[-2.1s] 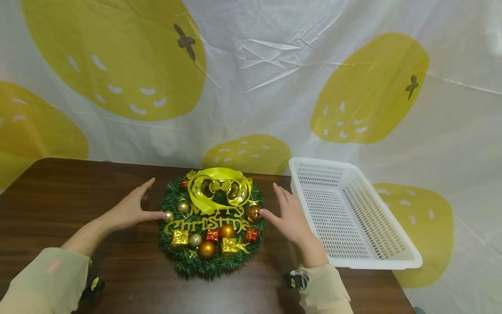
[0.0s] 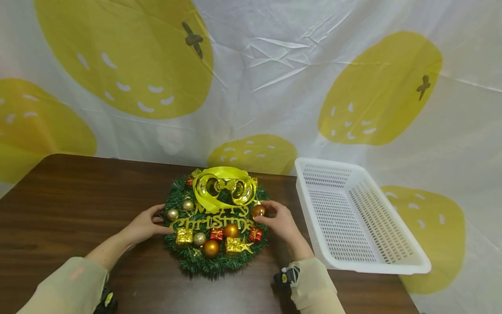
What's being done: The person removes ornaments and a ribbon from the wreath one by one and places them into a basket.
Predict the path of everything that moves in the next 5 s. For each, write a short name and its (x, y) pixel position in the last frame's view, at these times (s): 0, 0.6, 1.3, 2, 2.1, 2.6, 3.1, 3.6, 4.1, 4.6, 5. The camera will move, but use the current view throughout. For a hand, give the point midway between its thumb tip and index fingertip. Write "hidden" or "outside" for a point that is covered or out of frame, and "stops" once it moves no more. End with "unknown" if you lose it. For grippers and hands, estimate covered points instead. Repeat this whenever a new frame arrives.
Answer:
shiny copper ball ornament: (258, 211) (262, 204) (272, 187) (301, 168) (306, 166) (335, 164) (346, 181) (347, 196) (332, 221) stops
right hand: (260, 208) (264, 199) (274, 183) (302, 165) (308, 162) (332, 160) (340, 176) (341, 193) (345, 191) (327, 171) (305, 170)

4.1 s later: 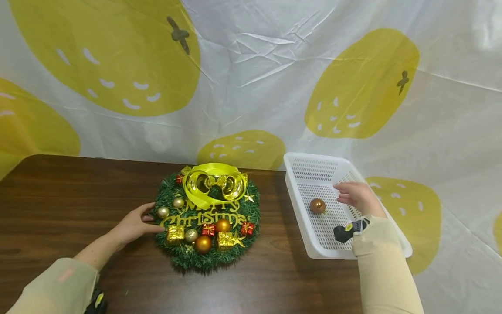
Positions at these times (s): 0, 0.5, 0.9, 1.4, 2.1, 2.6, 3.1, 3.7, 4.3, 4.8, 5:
matte orange ball ornament: (223, 226) (223, 226) (223, 226) (223, 226) (223, 226) (223, 226) (222, 226) (228, 216) (242, 202) (261, 188) (273, 182)
right hand: (333, 184) (315, 165) (294, 165) (270, 180) (243, 201) (229, 212) (224, 219) (231, 208) (246, 196) (266, 182) (276, 178)

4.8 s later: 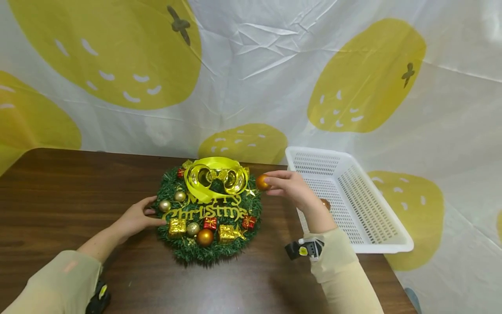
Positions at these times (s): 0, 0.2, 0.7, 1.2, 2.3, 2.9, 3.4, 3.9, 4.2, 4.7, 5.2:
matte orange ball ornament: (263, 182) (275, 177) (302, 166) (326, 165) (332, 185) (311, 209) stops
right hand: (267, 177) (277, 173) (305, 163) (328, 161) (331, 181) (324, 172) (292, 169) (252, 187) (238, 194) (220, 199) (209, 207)

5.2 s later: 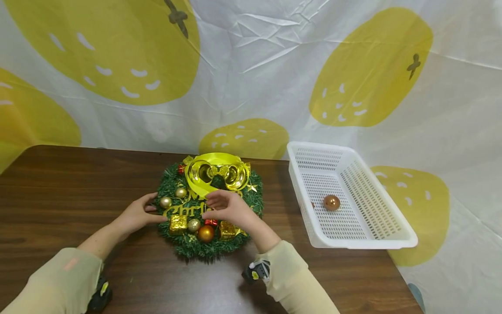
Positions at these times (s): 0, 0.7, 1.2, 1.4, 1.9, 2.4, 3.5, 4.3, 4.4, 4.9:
small glittery gold ball ornament: (194, 225) (194, 225) (193, 224) (193, 220) (201, 206) (210, 199) (251, 173) (280, 164) (282, 164) (307, 162)
right hand: (210, 203) (198, 216) (196, 219) (197, 216) (205, 201) (214, 192) (254, 168) (283, 160) (286, 159) (307, 159)

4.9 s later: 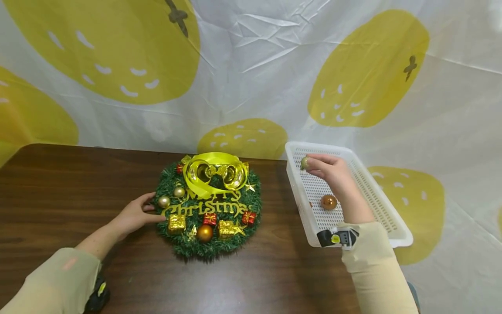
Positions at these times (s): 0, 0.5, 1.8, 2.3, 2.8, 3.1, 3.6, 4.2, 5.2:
small glittery gold ball ornament: (305, 162) (322, 170) hidden (326, 234) stops
right hand: (306, 159) (321, 166) (325, 181) (296, 173) (257, 187) (240, 197) (224, 210) (212, 221) (209, 227)

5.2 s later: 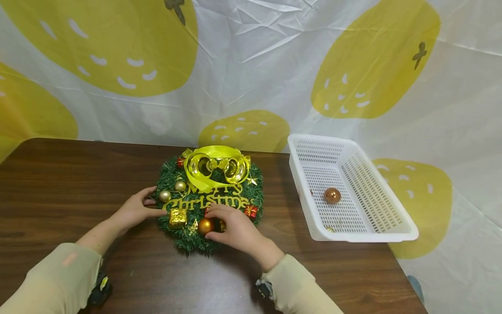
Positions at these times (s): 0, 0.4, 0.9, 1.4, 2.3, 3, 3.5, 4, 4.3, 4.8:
matte orange ball ornament: (206, 226) (209, 217) (213, 210) (227, 196) (264, 168) (296, 159) (320, 159) (329, 168) (330, 174) (333, 177)
right hand: (211, 221) (214, 214) (218, 207) (231, 194) (267, 167) (297, 158) (319, 158) (329, 167) (329, 173) (333, 177)

